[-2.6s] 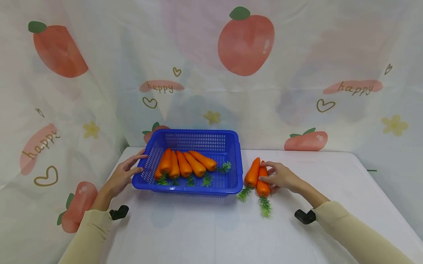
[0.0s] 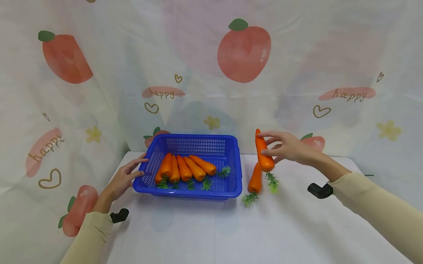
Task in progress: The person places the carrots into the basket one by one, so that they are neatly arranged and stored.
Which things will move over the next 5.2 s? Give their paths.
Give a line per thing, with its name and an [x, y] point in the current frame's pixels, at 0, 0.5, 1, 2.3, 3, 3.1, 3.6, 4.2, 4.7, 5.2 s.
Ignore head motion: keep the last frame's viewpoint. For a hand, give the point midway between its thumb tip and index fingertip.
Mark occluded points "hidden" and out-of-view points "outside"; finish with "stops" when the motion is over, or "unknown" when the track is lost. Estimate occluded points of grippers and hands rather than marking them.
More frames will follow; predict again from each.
orange toy carrot with green leaves: [264, 155] [234, 149] [206, 149] [180, 165] stops
right hand: [266, 146] [236, 141] [206, 142] [181, 155] [180, 158] [180, 158] [181, 155] [194, 154] [213, 150] [240, 154]

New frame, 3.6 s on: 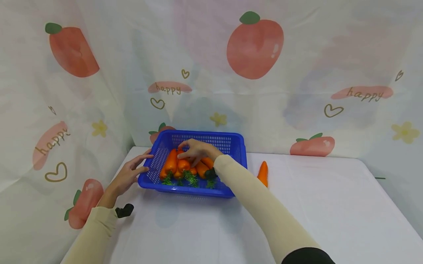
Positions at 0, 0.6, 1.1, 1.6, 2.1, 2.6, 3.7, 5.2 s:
orange toy carrot with green leaves: [263, 175] [263, 175] [263, 175] [263, 175] [263, 175] [263, 175] [263, 175] [266, 182]
right hand: [186, 153] [200, 152] [219, 148] [247, 153] [276, 161] [282, 168] [271, 167] [265, 173]

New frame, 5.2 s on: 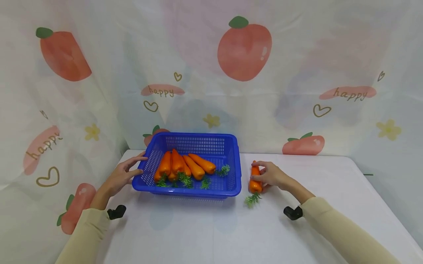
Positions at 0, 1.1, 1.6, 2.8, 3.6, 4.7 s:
orange toy carrot with green leaves: [256, 180] [261, 153] [251, 148] [205, 148] [192, 159] [188, 163]
right hand: [258, 172] [262, 146] [253, 142] [207, 141] [193, 152] [188, 156]

